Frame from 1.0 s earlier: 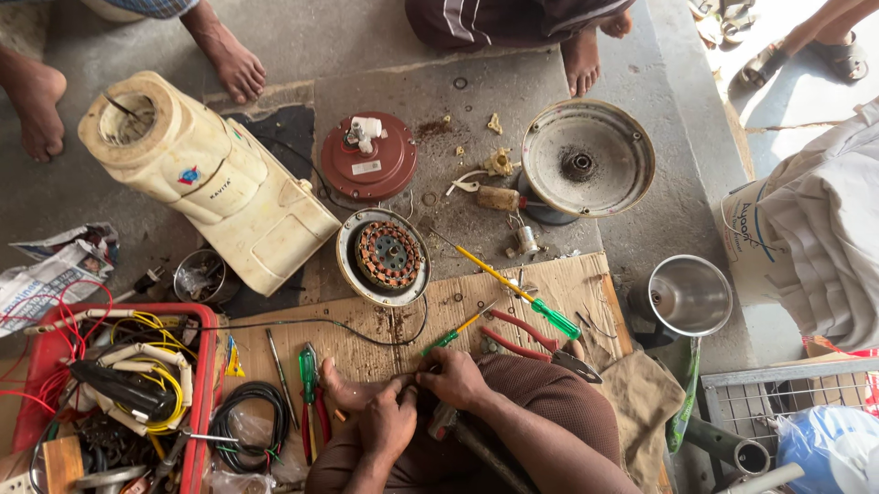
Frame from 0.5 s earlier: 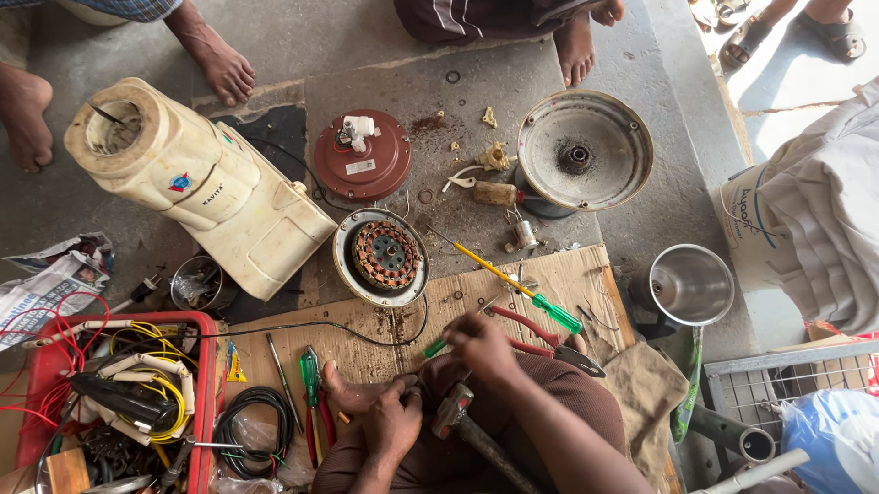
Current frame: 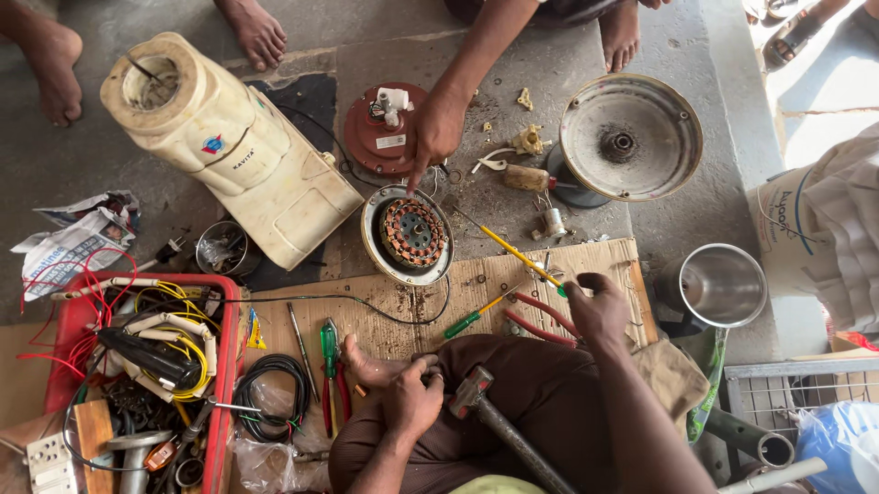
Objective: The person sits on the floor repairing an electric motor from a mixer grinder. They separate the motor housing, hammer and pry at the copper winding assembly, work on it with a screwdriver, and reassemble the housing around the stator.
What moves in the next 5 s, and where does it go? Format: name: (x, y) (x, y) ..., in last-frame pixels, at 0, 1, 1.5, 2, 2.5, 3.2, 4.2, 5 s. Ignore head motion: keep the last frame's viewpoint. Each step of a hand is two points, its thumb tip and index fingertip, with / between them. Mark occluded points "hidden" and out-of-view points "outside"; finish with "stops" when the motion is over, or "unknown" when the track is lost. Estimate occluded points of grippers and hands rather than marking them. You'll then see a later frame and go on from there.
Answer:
long yellow screwdriver with green handle: (530, 263) (547, 255) (725, 316) (659, 303) (530, 316) (532, 281) (506, 332) (542, 310)
left hand: (437, 374)/(435, 357) (438, 377)/(438, 357) (440, 380)/(440, 361) (440, 376)/(440, 357) (440, 370)/(439, 353) (388, 349)/(390, 336) (382, 349)/(373, 336) (379, 343)/(383, 336)
right hand: (567, 285)/(582, 277) (592, 282)/(603, 266) (684, 314)/(675, 311) (635, 267)/(597, 280) (506, 303)/(490, 303) (522, 264)/(502, 263) (485, 338)/(480, 332) (527, 298)/(513, 291)

